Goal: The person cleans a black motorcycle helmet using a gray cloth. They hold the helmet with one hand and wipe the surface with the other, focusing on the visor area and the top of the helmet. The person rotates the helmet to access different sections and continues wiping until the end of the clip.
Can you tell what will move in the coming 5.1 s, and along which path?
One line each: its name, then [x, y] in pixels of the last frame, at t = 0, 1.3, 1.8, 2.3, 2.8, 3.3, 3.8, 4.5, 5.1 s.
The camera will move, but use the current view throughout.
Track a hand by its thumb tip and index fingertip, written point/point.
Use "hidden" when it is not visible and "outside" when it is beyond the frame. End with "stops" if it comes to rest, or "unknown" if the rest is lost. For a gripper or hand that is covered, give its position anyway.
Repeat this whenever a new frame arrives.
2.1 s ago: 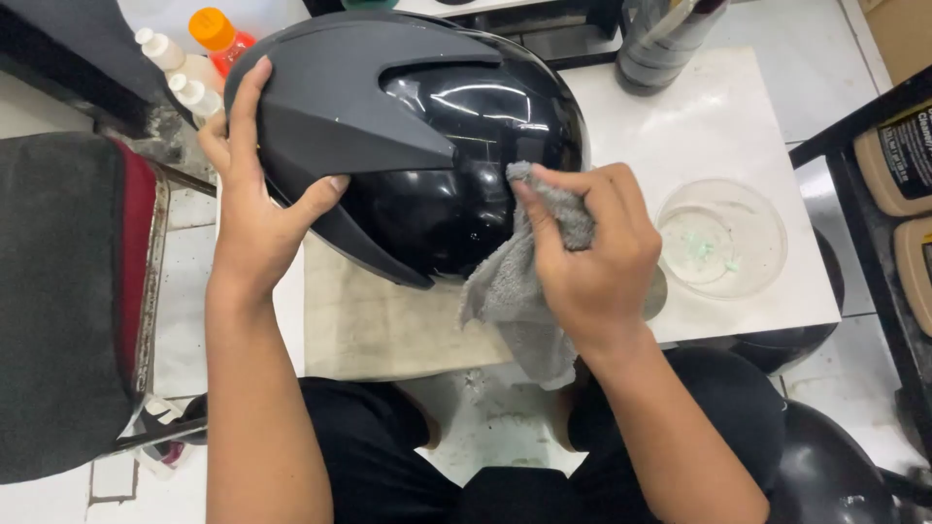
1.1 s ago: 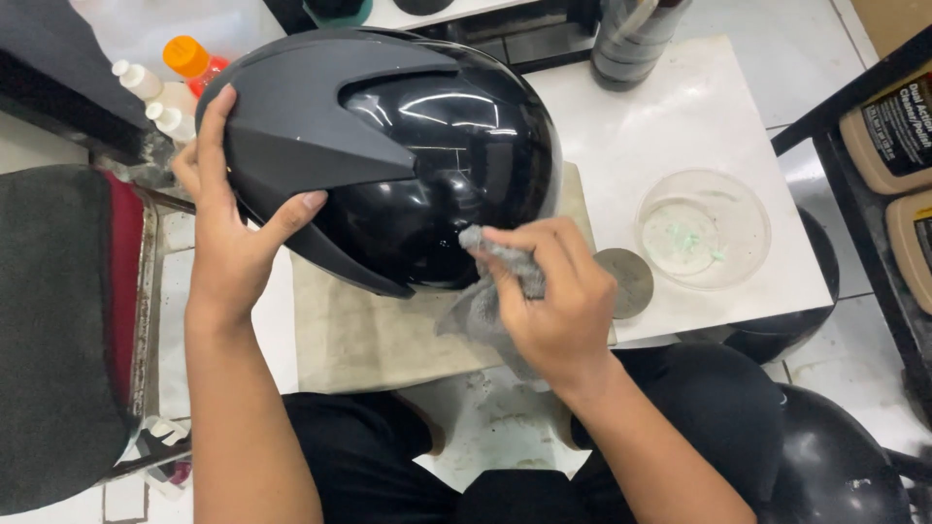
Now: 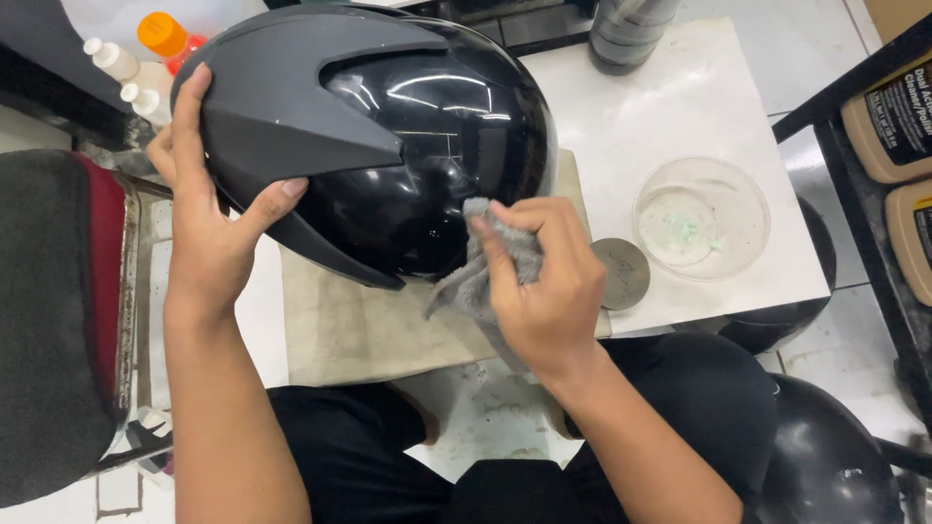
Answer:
gray cloth: [492, 274] [484, 292] [481, 295] [484, 283] [498, 284] [497, 281] [504, 282] [491, 297] [485, 300]
right hand: [479, 219]/[498, 224] [499, 247]/[512, 250] [506, 236]/[515, 241] [507, 219]/[517, 223] [525, 220]/[535, 229] [523, 219]/[533, 226] [530, 214]/[542, 226] [503, 256]/[517, 256] [497, 257]/[512, 255]

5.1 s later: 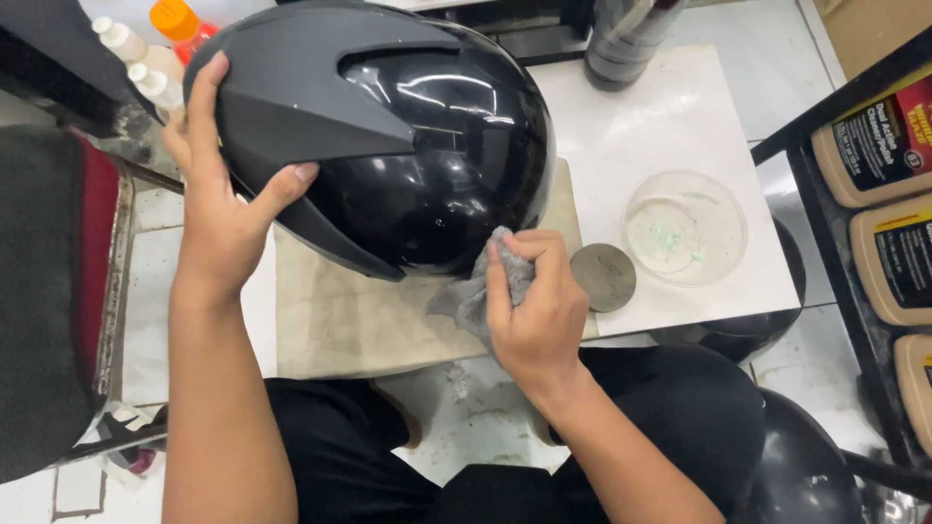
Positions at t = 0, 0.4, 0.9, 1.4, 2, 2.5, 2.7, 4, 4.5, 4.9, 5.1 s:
black motorcycle helmet: [371, 135] [372, 140] [373, 140] [375, 138] [375, 137] [373, 137] [371, 137] [351, 134] [338, 132] stops
gray cloth: [484, 291] [498, 281] [501, 279] [502, 276] [492, 278] [494, 274] [463, 288] [428, 286] [365, 267] [392, 260] [354, 259]
left hand: [308, 169]/[219, 61] [311, 168]/[217, 58] [311, 170]/[220, 62] [311, 166]/[221, 60] [309, 170]/[223, 61] [309, 167]/[219, 61] [314, 168]/[219, 60] [308, 171]/[219, 59] [291, 161]/[218, 62] [283, 169]/[219, 66] [285, 168]/[219, 66]
right hand: [497, 250]/[511, 248] [529, 218]/[540, 213] [532, 211]/[540, 211] [519, 217]/[530, 211] [500, 220]/[511, 215] [501, 207]/[507, 198] [451, 252]/[456, 240] [430, 236]/[437, 221] [379, 225]/[340, 212] [305, 170]/[302, 179] [353, 217]/[333, 217]

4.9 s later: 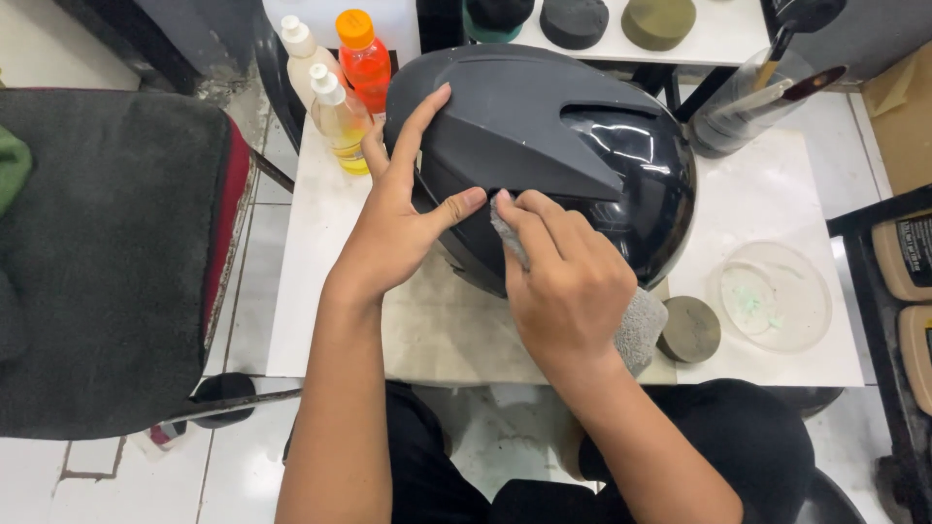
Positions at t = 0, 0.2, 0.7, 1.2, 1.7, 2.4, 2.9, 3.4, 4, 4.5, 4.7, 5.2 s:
black motorcycle helmet: [539, 169] [539, 168] [537, 171] [540, 166] [541, 168] [550, 170] [565, 174] [569, 178] [561, 176] stops
gray cloth: [582, 294] [538, 286] [517, 251] [511, 294] [518, 284] [560, 311] [587, 306] [609, 322] [631, 320] stops
left hand: [484, 192]/[448, 92] [485, 192]/[446, 92] [484, 195]/[447, 94] [483, 196]/[447, 93] [487, 200]/[448, 95] [489, 200]/[448, 97] [495, 201]/[456, 99] [519, 224]/[461, 98] [509, 216]/[460, 103] [511, 217]/[471, 101] [510, 218]/[472, 104] [501, 218]/[468, 104]
right hand: [514, 199]/[509, 206] [540, 247]/[530, 245] [509, 245]/[496, 215] [519, 210]/[491, 188] [551, 263]/[511, 248] [580, 247]/[568, 233] [614, 259]/[612, 237] [627, 278]/[626, 263] [666, 264]/[683, 253] [663, 273]/[674, 268] [680, 285]/[689, 275] [688, 274]/[693, 269]

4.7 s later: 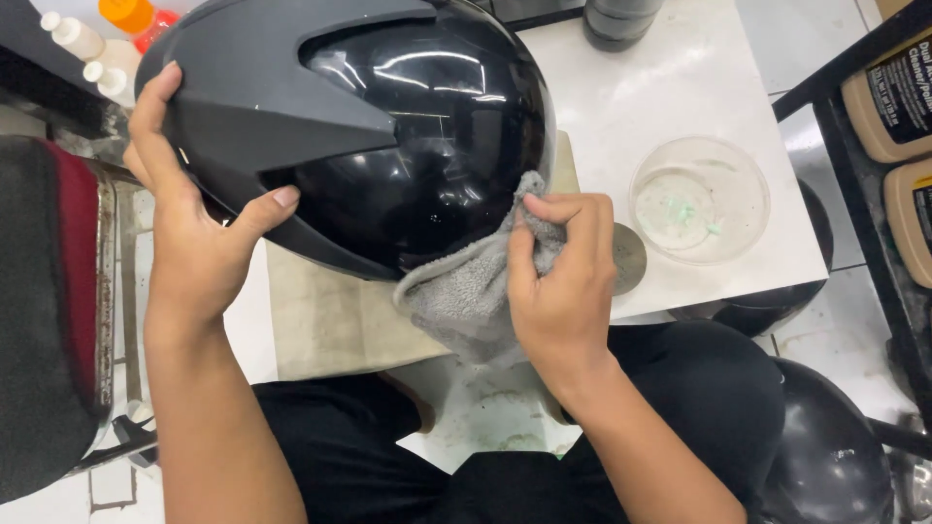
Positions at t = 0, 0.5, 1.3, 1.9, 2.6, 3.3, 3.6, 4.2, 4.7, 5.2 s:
black motorcycle helmet: [351, 127] [348, 125] [335, 122] [332, 126] [337, 118] [340, 131] [345, 131] [345, 131] [350, 135] [323, 143]
gray cloth: [478, 279] [482, 277] [466, 299] [482, 282] [477, 287] [468, 286] [480, 274] [477, 273] [460, 286] [410, 305]
left hand: [294, 195]/[172, 70] [288, 198]/[172, 71] [222, 191]/[141, 80] [229, 187]/[139, 71] [219, 188]/[139, 67] [227, 190]/[145, 69] [234, 190]/[148, 69] [231, 190]/[145, 71] [271, 191]/[170, 75] [281, 196]/[163, 78]
right hand: [530, 225]/[533, 211] [533, 210]/[541, 202] [487, 257]/[486, 238] [532, 209]/[527, 172] [513, 230]/[513, 199] [491, 236]/[491, 202] [517, 202]/[522, 186] [509, 214]/[516, 199] [491, 209]/[494, 190] [417, 213]/[413, 200]

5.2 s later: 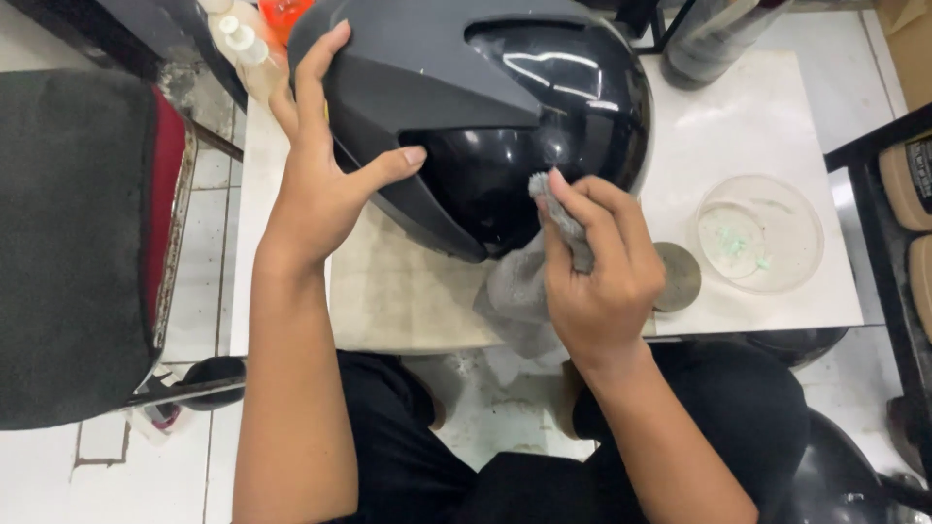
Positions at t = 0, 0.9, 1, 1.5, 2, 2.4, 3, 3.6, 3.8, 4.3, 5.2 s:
black motorcycle helmet: [470, 114] [458, 109] [457, 113] [476, 120] [477, 115] [474, 115] [473, 113] [469, 111] [470, 110] [470, 105] [455, 129]
gray cloth: [527, 277] [468, 280] [477, 299] [492, 302] [500, 296] [513, 301] [513, 301] [523, 293] [504, 301] [517, 294] [520, 300]
left hand: [421, 157]/[343, 30] [418, 160]/[334, 27] [415, 161]/[336, 31] [423, 166]/[305, 71] [435, 207]/[349, 179] [369, 186]/[353, 201] [347, 193]/[342, 160] [405, 217]/[402, 179] [444, 232]/[426, 170] [442, 168]/[430, 193] [434, 216]/[401, 241]
right hand: [546, 192]/[556, 177] [506, 245]/[465, 227] [522, 269]/[488, 254] [506, 259]/[496, 259] [506, 257]/[507, 255] [533, 252]/[523, 251] [528, 256]/[521, 258] [545, 241]/[538, 230] [525, 257]/[506, 252] [542, 248]/[530, 239] [524, 265]/[526, 253]

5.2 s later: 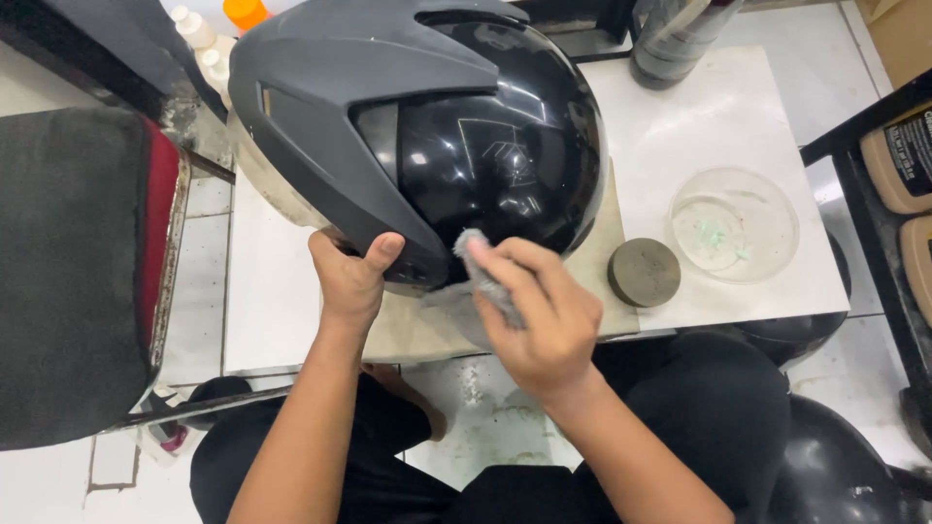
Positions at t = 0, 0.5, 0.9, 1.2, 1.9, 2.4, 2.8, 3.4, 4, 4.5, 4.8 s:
black motorcycle helmet: [419, 143] [416, 140] [411, 141] [408, 137] [401, 140] [393, 141] [385, 136] [386, 136] [387, 134] [376, 135] [374, 129]
gray cloth: [475, 295] [460, 298] [508, 293] [493, 297] [531, 280] [528, 280] [492, 296] [516, 278] [521, 277] [510, 280] [471, 299]
left hand: [404, 225]/[377, 252] [391, 232]/[385, 243] [388, 218]/[367, 251] [378, 210]/[367, 243] [363, 208]/[358, 240] [343, 196]/[352, 221] [322, 189]/[333, 208] [303, 187]/[337, 204] [275, 190]/[330, 190] [269, 188]/[316, 178] [264, 181]/[312, 174]
right hand: [479, 263]/[476, 250] [469, 259]/[460, 240] [530, 234]/[535, 214] [506, 257]/[503, 237] [560, 198]/[569, 178] [560, 196]/[572, 179] [512, 233]/[519, 221] [541, 201]/[550, 189] [550, 204]/[558, 190] [533, 208]/[540, 196] [472, 259]/[472, 251]

